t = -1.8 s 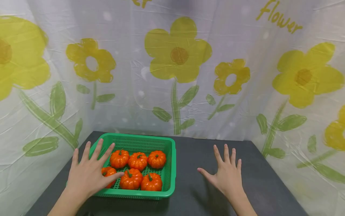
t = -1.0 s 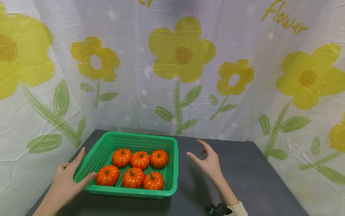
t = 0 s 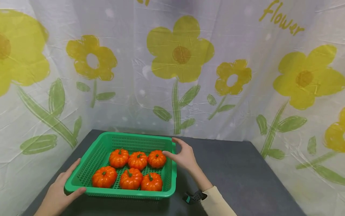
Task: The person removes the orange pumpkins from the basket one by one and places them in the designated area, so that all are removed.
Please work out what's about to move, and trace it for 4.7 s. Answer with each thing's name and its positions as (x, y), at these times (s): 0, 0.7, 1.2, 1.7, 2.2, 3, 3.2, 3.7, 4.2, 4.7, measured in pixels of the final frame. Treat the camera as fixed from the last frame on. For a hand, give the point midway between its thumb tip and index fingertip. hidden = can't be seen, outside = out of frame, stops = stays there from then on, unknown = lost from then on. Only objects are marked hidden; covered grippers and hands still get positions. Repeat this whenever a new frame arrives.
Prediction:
small orange pumpkin: (157, 159) (157, 159) (157, 159) (156, 159) (155, 157) (152, 154) (152, 154) (155, 154) (165, 151) (180, 148)
right hand: (165, 144) (151, 146) (151, 157) (154, 160) (153, 161) (149, 153) (149, 152) (152, 153) (163, 150) (179, 148)

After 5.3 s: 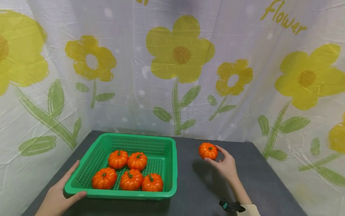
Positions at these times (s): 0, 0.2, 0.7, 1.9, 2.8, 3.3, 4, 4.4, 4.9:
small orange pumpkin: (208, 152) (217, 153) (235, 155) (248, 163) stops
right hand: (207, 151) (215, 153) (233, 155) (247, 163) (247, 162) (248, 156) (214, 140) (187, 137) (167, 135)

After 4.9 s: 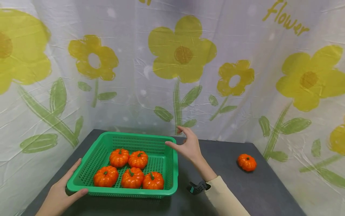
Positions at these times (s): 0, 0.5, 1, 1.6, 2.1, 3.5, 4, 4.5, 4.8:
small orange pumpkin: (139, 160) (139, 160) (139, 160) (139, 160) (139, 160) (138, 157) (141, 152) (147, 150) (151, 151)
right hand: (168, 134) (156, 130) (145, 132) (137, 139) (138, 151) (137, 153) (140, 149) (146, 148) (151, 148)

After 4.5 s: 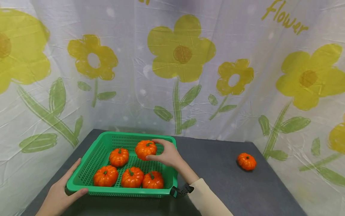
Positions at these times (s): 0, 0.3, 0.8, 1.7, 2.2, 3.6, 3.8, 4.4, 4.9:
small orange pumpkin: (146, 150) (150, 150) (165, 150) (193, 152) (205, 152) (231, 163) stops
right hand: (146, 148) (150, 148) (164, 149) (192, 152) (204, 152) (230, 162) stops

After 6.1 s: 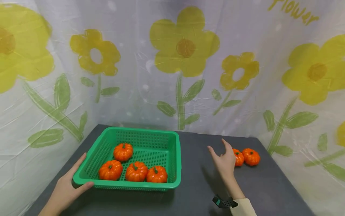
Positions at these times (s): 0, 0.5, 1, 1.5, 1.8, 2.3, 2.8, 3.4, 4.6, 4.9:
right hand: (212, 142) (193, 133) (173, 126) (152, 126) (144, 127) (135, 130) (127, 133) (123, 144) (125, 148) (125, 147)

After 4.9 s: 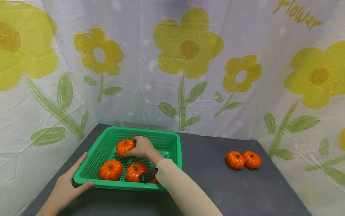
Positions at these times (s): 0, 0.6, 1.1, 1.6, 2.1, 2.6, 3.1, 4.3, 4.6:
small orange pumpkin: (126, 148) (129, 143) (136, 141) (142, 141) (151, 142) (161, 144) (174, 144) (209, 155) (215, 158)
right hand: (125, 146) (129, 142) (136, 140) (142, 140) (152, 141) (161, 144) (174, 144) (208, 156) (214, 158)

